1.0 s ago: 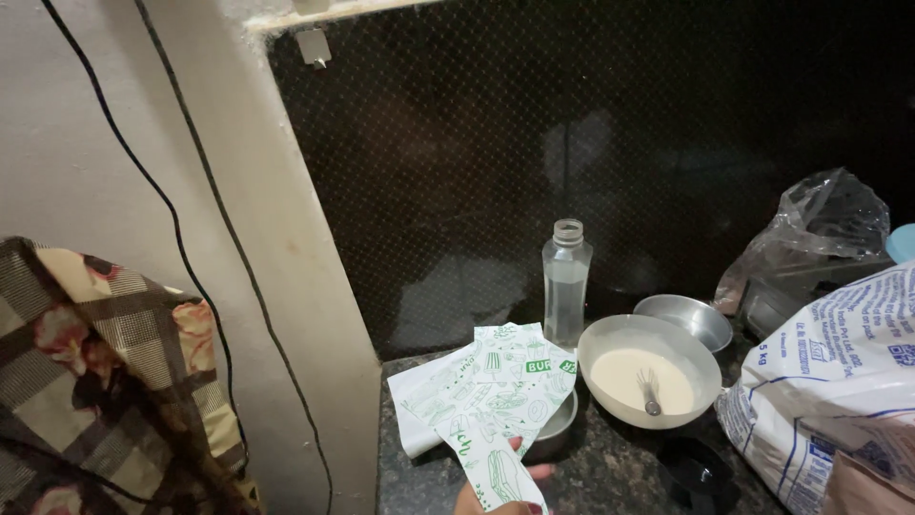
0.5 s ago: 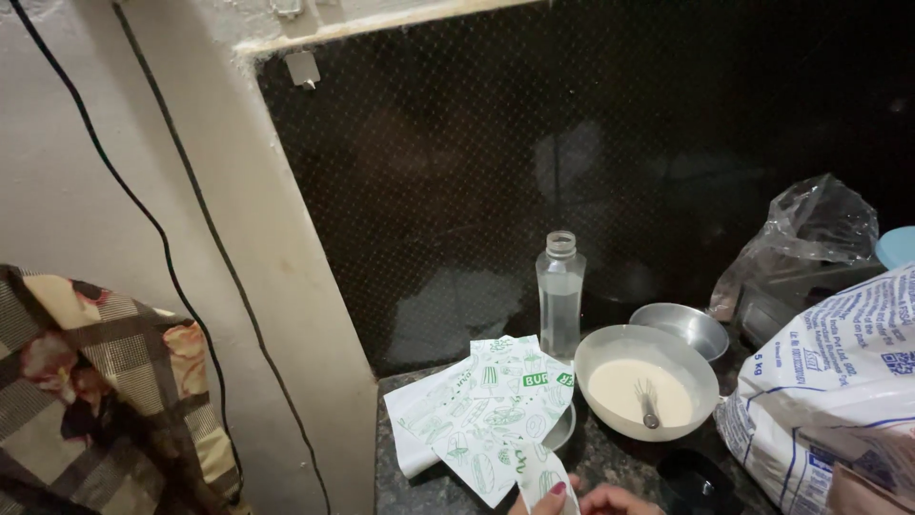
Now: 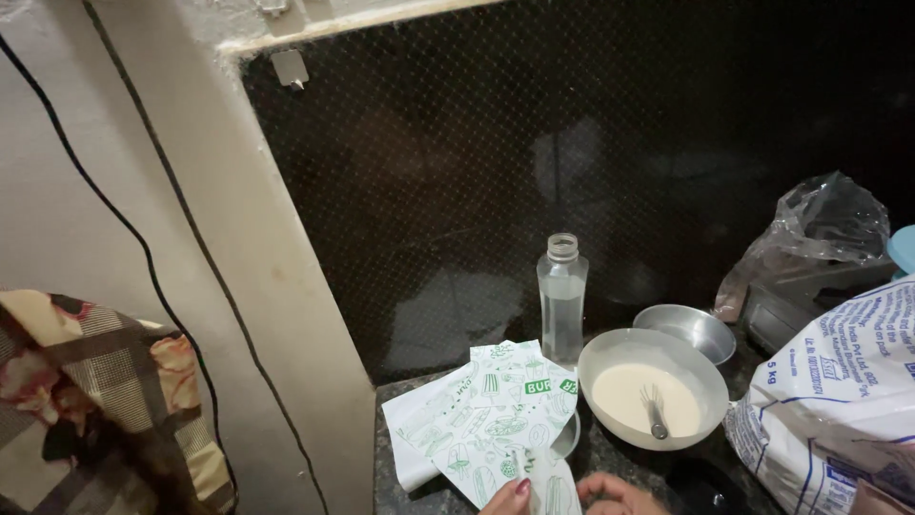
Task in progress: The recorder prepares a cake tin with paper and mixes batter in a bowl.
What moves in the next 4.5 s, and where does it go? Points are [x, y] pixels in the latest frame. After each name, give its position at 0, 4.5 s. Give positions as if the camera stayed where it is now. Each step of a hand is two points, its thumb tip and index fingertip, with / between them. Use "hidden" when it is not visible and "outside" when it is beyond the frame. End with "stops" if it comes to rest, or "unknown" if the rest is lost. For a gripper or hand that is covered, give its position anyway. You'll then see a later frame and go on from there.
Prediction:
folded white and green printed baking paper sheet: [483, 412] [455, 386]
right hand: [589, 511]/[574, 493] [505, 355]/[490, 349]

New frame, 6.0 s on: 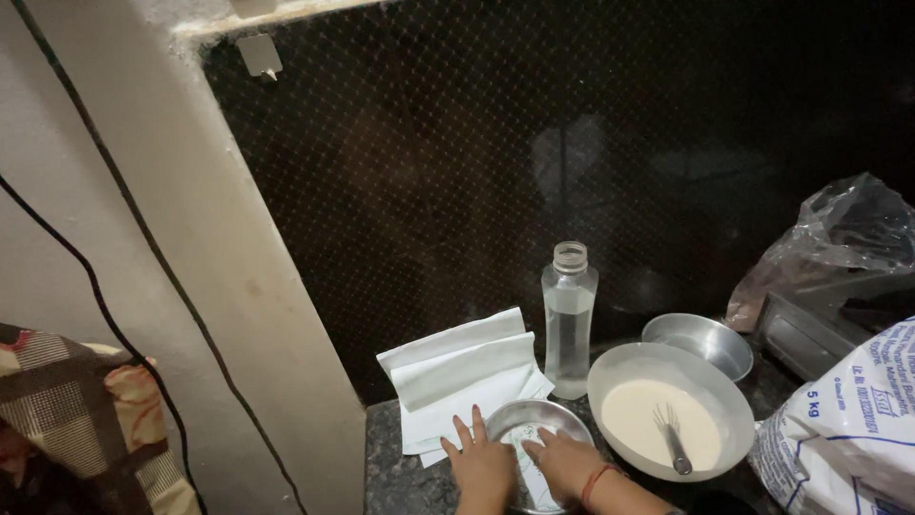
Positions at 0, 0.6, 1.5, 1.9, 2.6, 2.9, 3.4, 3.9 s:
round-cut baking paper liner: [532, 465] [553, 478] stops
round metal cake tin: [540, 451] [550, 459] [565, 514] stops
left hand: [509, 458]/[503, 461] [511, 465]/[517, 432] outside outside outside outside outside outside
right hand: [554, 475]/[525, 443] outside outside outside outside outside outside outside

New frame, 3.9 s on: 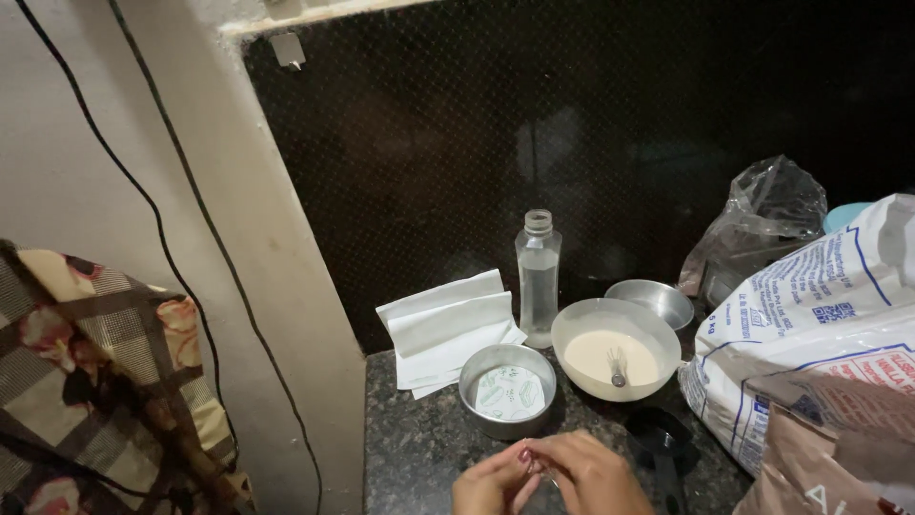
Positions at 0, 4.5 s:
small baking paper scrap: [532, 459] [422, 324]

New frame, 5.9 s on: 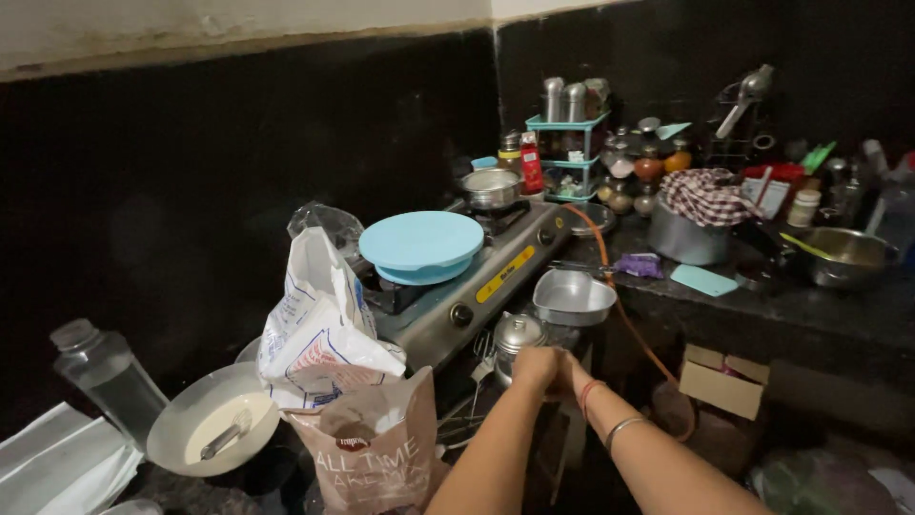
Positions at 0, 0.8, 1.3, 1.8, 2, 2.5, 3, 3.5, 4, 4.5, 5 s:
steel oil dispenser: [519, 351] [470, 254] [216, 440] [245, 488] [257, 491] [232, 507] [193, 510] [182, 513] [181, 514] [175, 513] [164, 514]
left hand: [557, 350]/[543, 356] [472, 272]/[436, 258] [202, 446]/[139, 398] outside/[124, 492] outside outside outside outside outside outside outside
right hand: [544, 368]/[535, 382] [540, 199]/[556, 234] [269, 367]/[292, 390] [248, 430]/[284, 451] [264, 436]/[301, 448] [214, 463]/[267, 463] [146, 473]/[205, 457] [124, 479]/[183, 464] [119, 485]/[175, 469] [115, 483]/[169, 466] [99, 485]/[155, 468]

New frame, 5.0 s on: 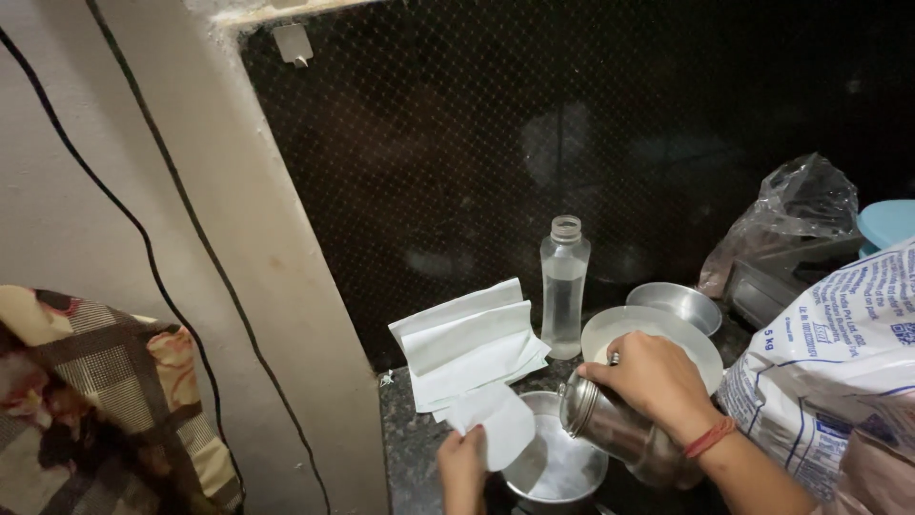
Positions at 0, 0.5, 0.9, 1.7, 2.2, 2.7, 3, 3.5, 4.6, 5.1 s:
round-cut baking paper liner: [492, 423] [500, 420] [498, 422] [497, 419] [505, 424] [715, 460] outside outside outside [573, 406]
steel oil dispenser: [623, 431] [627, 427] [625, 424] [643, 427] [652, 456] outside outside outside outside hidden
left hand: [476, 429]/[480, 428] [484, 425]/[484, 422] [484, 426]/[489, 426] [482, 424]/[484, 419] [485, 426]/[486, 425] [653, 448]/[660, 442] [846, 510]/[858, 497] outside [842, 455]/[835, 430] [523, 415]/[515, 408]
right hand: [581, 374]/[615, 381] [584, 370]/[615, 365] [573, 370]/[613, 372] [654, 363]/[669, 393] [709, 412]/[722, 444] outside outside outside outside [593, 393]/[593, 380]

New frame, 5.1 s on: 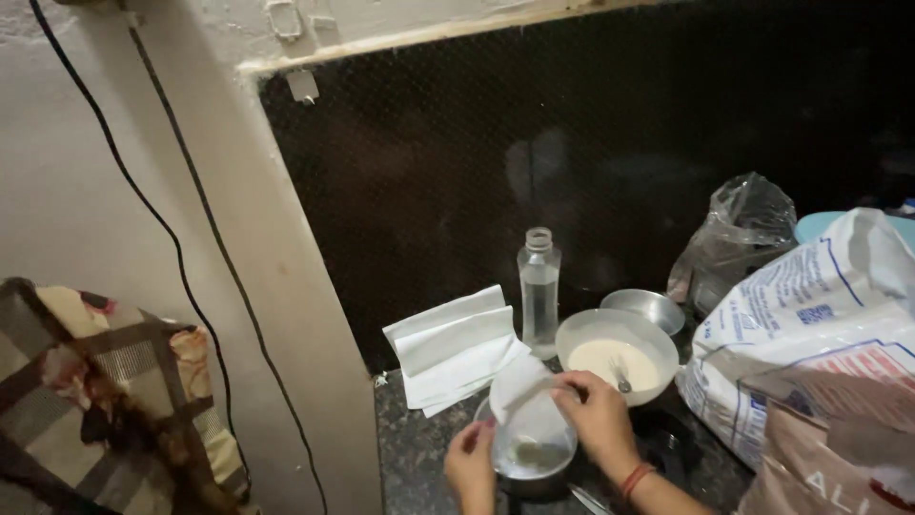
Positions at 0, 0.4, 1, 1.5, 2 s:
round-cut baking paper liner: [526, 408] [518, 444] [514, 428] [518, 433] [507, 436]
left hand: [493, 423]/[486, 417] [476, 428]/[472, 412] [471, 424]/[472, 409] [472, 424]/[472, 406] [469, 433]/[471, 415]
right hand: [553, 398]/[555, 386] [531, 462]/[528, 455] [500, 463]/[495, 454] [511, 468]/[512, 467] [497, 435]/[517, 412]

